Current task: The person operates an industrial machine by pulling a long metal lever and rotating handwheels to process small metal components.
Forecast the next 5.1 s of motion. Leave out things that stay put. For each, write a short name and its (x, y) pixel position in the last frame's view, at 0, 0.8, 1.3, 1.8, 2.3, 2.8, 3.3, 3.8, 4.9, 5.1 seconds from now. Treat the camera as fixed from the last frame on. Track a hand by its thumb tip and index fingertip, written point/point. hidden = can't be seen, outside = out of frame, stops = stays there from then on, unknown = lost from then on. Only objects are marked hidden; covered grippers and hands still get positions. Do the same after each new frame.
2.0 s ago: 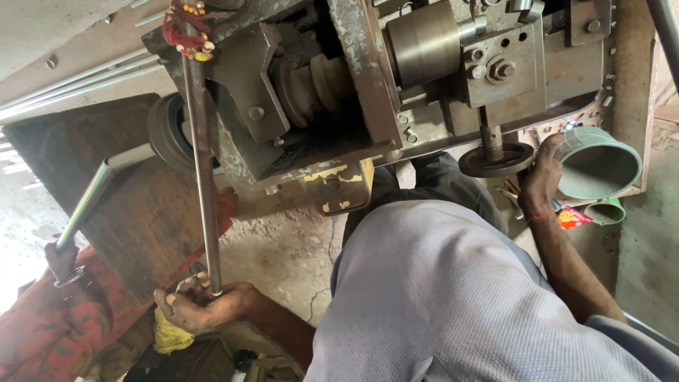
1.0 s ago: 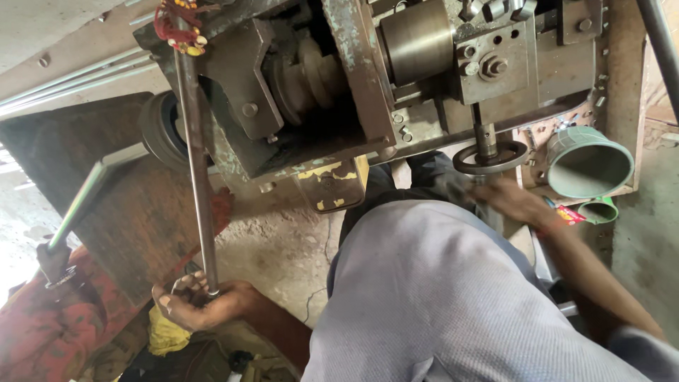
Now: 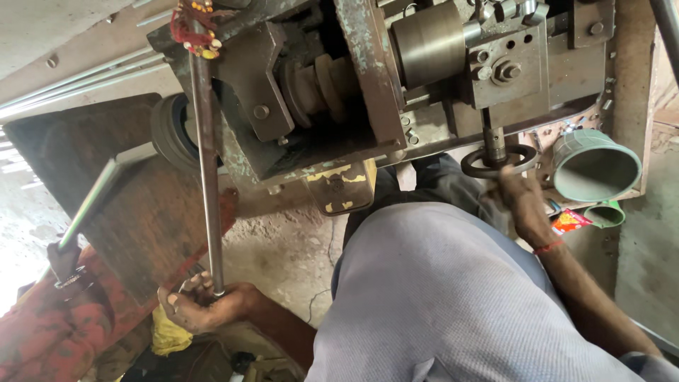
left hand: (183, 295)/(162, 296) (172, 303)/(165, 281) (195, 290)/(177, 292) (187, 305)/(183, 285) (171, 302)/(163, 284) (169, 301)/(162, 284) (172, 301)/(166, 282) (174, 302)/(165, 284) (175, 305)/(162, 291) (173, 303)/(164, 283)
right hand: (502, 169)/(489, 178) (560, 138)/(531, 165) (480, 174)/(476, 173) (500, 173)/(496, 167) (502, 171)/(498, 163) (553, 147)/(524, 162) (561, 136)/(531, 163) (475, 178)/(481, 169) (512, 168)/(503, 160) (480, 174)/(474, 176)

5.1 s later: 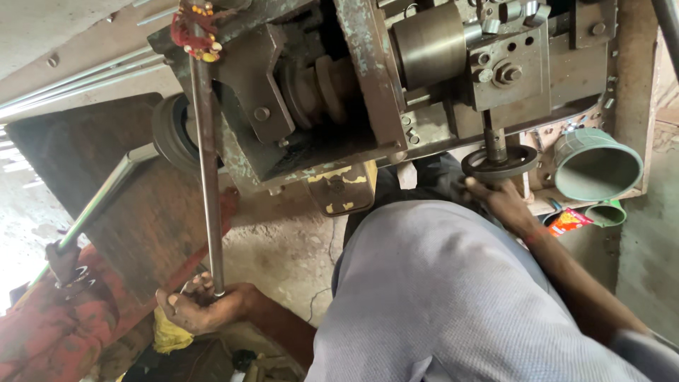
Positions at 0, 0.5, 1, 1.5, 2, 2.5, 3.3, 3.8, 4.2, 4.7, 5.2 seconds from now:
left hand: (173, 304)/(164, 284) (172, 301)/(161, 283) (174, 302)/(161, 289) (176, 300)/(163, 289) (198, 300)/(175, 306) (168, 306)/(157, 289) (171, 302)/(159, 286) (187, 299)/(171, 293) (199, 290)/(178, 302) (225, 285)/(193, 306) (181, 300)/(166, 294)
right hand: (480, 174)/(474, 177) (562, 142)/(528, 164) (555, 144)/(529, 167) (508, 175)/(503, 171) (497, 177)/(495, 173) (483, 172)/(477, 174) (562, 134)/(534, 158) (471, 180)/(468, 180) (495, 192)/(487, 188) (465, 180)/(464, 172) (500, 181)/(487, 189)

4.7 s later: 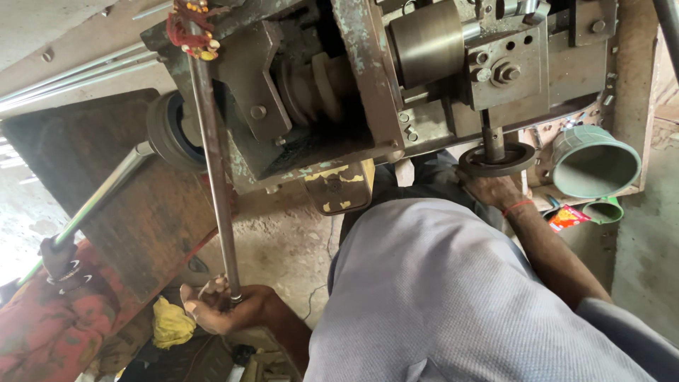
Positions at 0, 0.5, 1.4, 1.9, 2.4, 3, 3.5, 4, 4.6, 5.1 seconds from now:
long metal lever: (215, 168) (209, 167) (202, 168) (206, 168) stops
left hand: (223, 283)/(189, 305) (178, 298)/(162, 292) (165, 301)/(155, 284) (171, 301)/(158, 286) (181, 296)/(161, 298) (168, 308)/(157, 292) (164, 305)/(154, 289) (166, 301)/(155, 286) (168, 301)/(157, 286) (201, 287)/(171, 307)
right hand: (465, 178)/(463, 170) (500, 180)/(486, 187) (551, 147)/(526, 176) (532, 161)/(510, 174) (496, 189)/(490, 190) (480, 185)/(477, 181) (516, 167)/(497, 171) (558, 145)/(519, 154) (473, 180)/(474, 178) (477, 184)/(466, 177)

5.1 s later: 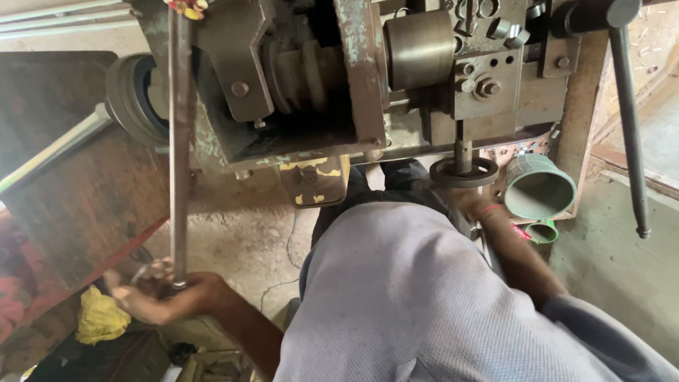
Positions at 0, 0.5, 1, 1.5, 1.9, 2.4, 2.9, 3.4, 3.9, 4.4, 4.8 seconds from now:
left hand: (159, 274)/(122, 295) (147, 282)/(113, 294) (120, 295)/(113, 272) (138, 288)/(116, 279) (143, 284)/(117, 281) (123, 290)/(110, 271) (148, 288)/(122, 290) (145, 268)/(114, 286) (118, 288)/(106, 270) (127, 288)/(118, 270) (121, 285)/(108, 272)
right hand: (448, 191)/(439, 183) (427, 185)/(422, 176) (456, 176)/(453, 167) (521, 162)/(485, 171) (523, 159)/(488, 171) (443, 188)/(442, 184) (450, 192)/(450, 184) (469, 186)/(462, 176) (516, 169)/(486, 173) (526, 156)/(495, 173) (456, 185)/(450, 188)

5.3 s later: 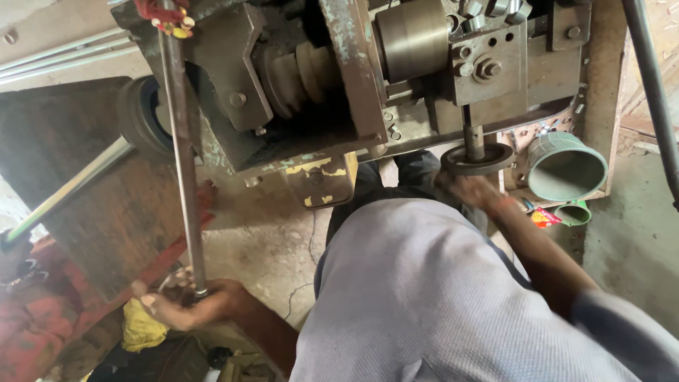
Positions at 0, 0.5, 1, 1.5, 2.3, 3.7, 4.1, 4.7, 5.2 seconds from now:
long metal lever: (186, 156) (198, 163) (184, 160) (188, 159) (185, 160) (181, 157) (185, 158) (182, 157) (185, 153)
left hand: (177, 278)/(149, 300) (208, 283)/(175, 304) (149, 304)/(133, 287) (156, 300)/(137, 293) (159, 297)/(143, 293) (144, 300)/(129, 286) (149, 300)/(134, 285) (148, 301)/(133, 284) (145, 296)/(131, 279)
right hand: (477, 187)/(467, 181) (451, 174)/(446, 163) (491, 177)/(480, 174) (531, 154)/(503, 158) (535, 145)/(506, 169) (475, 169)/(470, 162) (535, 144)/(506, 156) (539, 134)/(509, 157) (477, 164)/(478, 163)

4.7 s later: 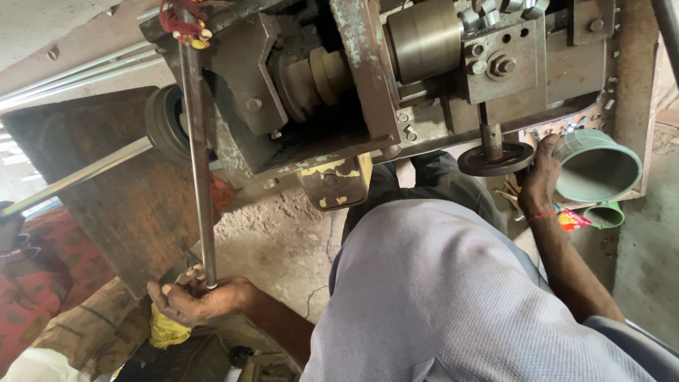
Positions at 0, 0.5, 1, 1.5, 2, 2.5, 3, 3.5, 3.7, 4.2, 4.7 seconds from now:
long metal lever: (201, 157) (203, 153) (211, 159) (204, 157) (205, 155) (204, 157) (218, 152) (210, 159) (208, 161) (209, 157) (208, 155)
left hand: (167, 294)/(153, 277) (164, 289)/(151, 272) (194, 277)/(171, 292) (161, 289)/(140, 280) (169, 283)/(159, 272) (164, 288)/(183, 271) (166, 281)/(151, 268) (178, 289)/(158, 292) (165, 292)/(151, 279) (168, 289)/(156, 275) (168, 288)/(154, 273)
right hand: (559, 136)/(527, 159) (493, 165)/(494, 165) (490, 168)/(486, 158) (489, 172)/(486, 165) (560, 144)/(522, 156) (562, 137)/(533, 167) (516, 168)/(512, 165) (496, 170)/(483, 158) (489, 181)/(482, 168) (525, 161)/(501, 165) (571, 138)/(537, 160)

